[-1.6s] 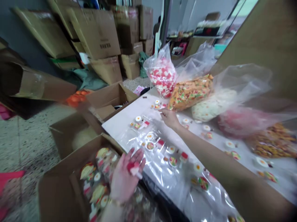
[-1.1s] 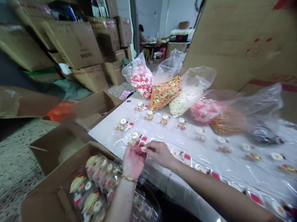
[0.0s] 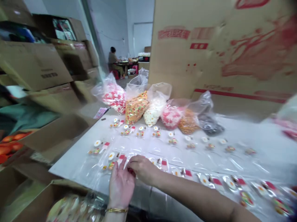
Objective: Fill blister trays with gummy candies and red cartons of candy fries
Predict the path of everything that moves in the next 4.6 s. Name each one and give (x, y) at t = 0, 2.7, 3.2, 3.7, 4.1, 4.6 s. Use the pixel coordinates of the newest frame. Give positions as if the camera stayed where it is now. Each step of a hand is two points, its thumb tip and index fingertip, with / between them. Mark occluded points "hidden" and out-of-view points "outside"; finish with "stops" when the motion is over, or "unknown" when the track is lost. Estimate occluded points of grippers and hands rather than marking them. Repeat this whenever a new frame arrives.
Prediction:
handful of red-and-white popsicle gummies: hidden hidden (178, 104) (168, 152) (161, 160) (143, 167)
red-and-white popsicle gummy: hidden hidden hidden hidden (170, 144) (167, 128)
left hand: (121, 162)/(127, 157) (149, 163)/(149, 157) (148, 164)/(148, 157) (164, 147)/(162, 142) (156, 153)/(157, 151) (140, 163)/(140, 158)

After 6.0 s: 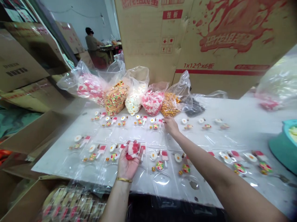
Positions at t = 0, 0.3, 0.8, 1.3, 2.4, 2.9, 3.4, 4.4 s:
handful of red-and-white popsicle gummies: (133, 150) (148, 148) (166, 156) (164, 152) (182, 150) (192, 151) (193, 150) (193, 155)
red-and-white popsicle gummy: hidden hidden (168, 148) (177, 123) stops
red-and-white popsicle gummy: hidden hidden hidden hidden hidden (197, 144) (202, 135) (210, 122)
left hand: (130, 145)/(130, 142) (146, 142)/(145, 136) (166, 147)/(164, 141) (165, 146)/(163, 140) (183, 143)/(184, 140) (189, 141)/(194, 142) (193, 141)/(195, 140) (192, 142)/(194, 141)
right hand: (164, 122)/(161, 121) (156, 131)/(152, 130) (173, 150)/(171, 149) (181, 126)/(178, 127) (198, 128)/(193, 126) (211, 140)/(210, 140) unknown

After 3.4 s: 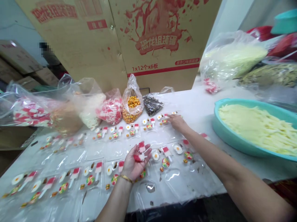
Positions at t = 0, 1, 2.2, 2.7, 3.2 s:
handful of red-and-white popsicle gummies: (141, 153) (139, 159) hidden hidden hidden
red-and-white popsicle gummy: (157, 133) (167, 117) (167, 117) (167, 117) hidden
left hand: (140, 144)/(144, 142) (138, 145)/(143, 143) (90, 150)/(100, 145) (152, 148)/(159, 137) (115, 178)/(146, 166)

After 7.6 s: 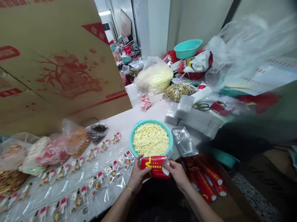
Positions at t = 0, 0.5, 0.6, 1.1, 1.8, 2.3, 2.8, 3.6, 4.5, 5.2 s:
stack of red fry cartons: (155, 166) (142, 148) (143, 143) (152, 130) (140, 131) stops
red fry carton: hidden hidden hidden hidden (144, 146) (131, 159) (136, 157) (141, 147) (142, 147) (137, 148)
red fry carton: hidden hidden hidden hidden (152, 141) (153, 132) stops
bunch of yellow candy fries: hidden hidden hidden hidden hidden (159, 147) (157, 146) (142, 141) (141, 145) (137, 146)
left hand: (151, 165)/(144, 154) (142, 158)/(142, 140) (143, 151)/(142, 135) (147, 137)/(144, 125) (147, 151)/(143, 138) (136, 164)/(128, 150) (140, 163)/(132, 148) (143, 153)/(138, 139) (146, 150)/(142, 140) (140, 152)/(134, 143)
right hand: (164, 163)/(162, 164) (145, 144)/(146, 145) (148, 138)/(149, 139) (157, 127)/(158, 128) (154, 134)/(155, 136) (157, 153)/(157, 148) (157, 150)/(156, 149) (144, 144)/(142, 141) (143, 147)/(142, 150) (154, 144)/(154, 144)

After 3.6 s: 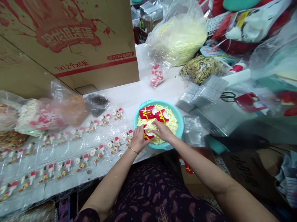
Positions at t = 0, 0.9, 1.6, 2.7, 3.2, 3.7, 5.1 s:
red fry carton: (148, 133) (150, 133) (143, 133) (143, 134) (120, 151) (131, 149) (137, 148)
bunch of yellow candy fries: (150, 126) (149, 131) (144, 131) (145, 134) (137, 140) (131, 145) (136, 144)
left hand: (149, 139)/(146, 124) (153, 137)/(150, 126) (146, 137)/(141, 127) (147, 137)/(144, 130) (124, 151)/(115, 143) (140, 164)/(140, 160) (135, 154)/(137, 152)
right hand: (153, 131)/(151, 126) (151, 135)/(149, 138) (163, 132)/(163, 132) (144, 139)/(146, 142) (122, 149)/(123, 149) (135, 150)/(131, 148) (145, 157)/(138, 154)

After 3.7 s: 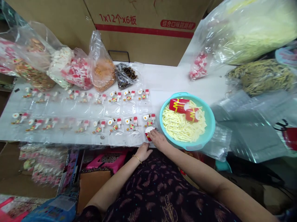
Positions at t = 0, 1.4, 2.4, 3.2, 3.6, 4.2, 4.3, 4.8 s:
red fry carton: (149, 134) (153, 135) hidden (166, 141) stops
red fry carton: (193, 115) (193, 115) (171, 132) (164, 126) (172, 125) (174, 125) (174, 125) (170, 125)
bunch of yellow candy fries: hidden hidden (191, 123) (186, 122) (188, 124) (183, 125) (182, 125) (179, 124)
left hand: (152, 151)/(152, 147) (150, 139)/(152, 138) (173, 137)/(176, 123) (169, 134)/(167, 118) (173, 132)/(177, 117) (175, 130)/(179, 118) (175, 131)/(179, 118) (174, 132)/(176, 119)
right hand: (152, 136)/(148, 133) (158, 146)/(152, 140) (177, 134)/(174, 137) (184, 124)/(182, 119) (187, 129)/(183, 119) (184, 126)/(178, 123) (183, 127)/(178, 124) (190, 127)/(186, 120)

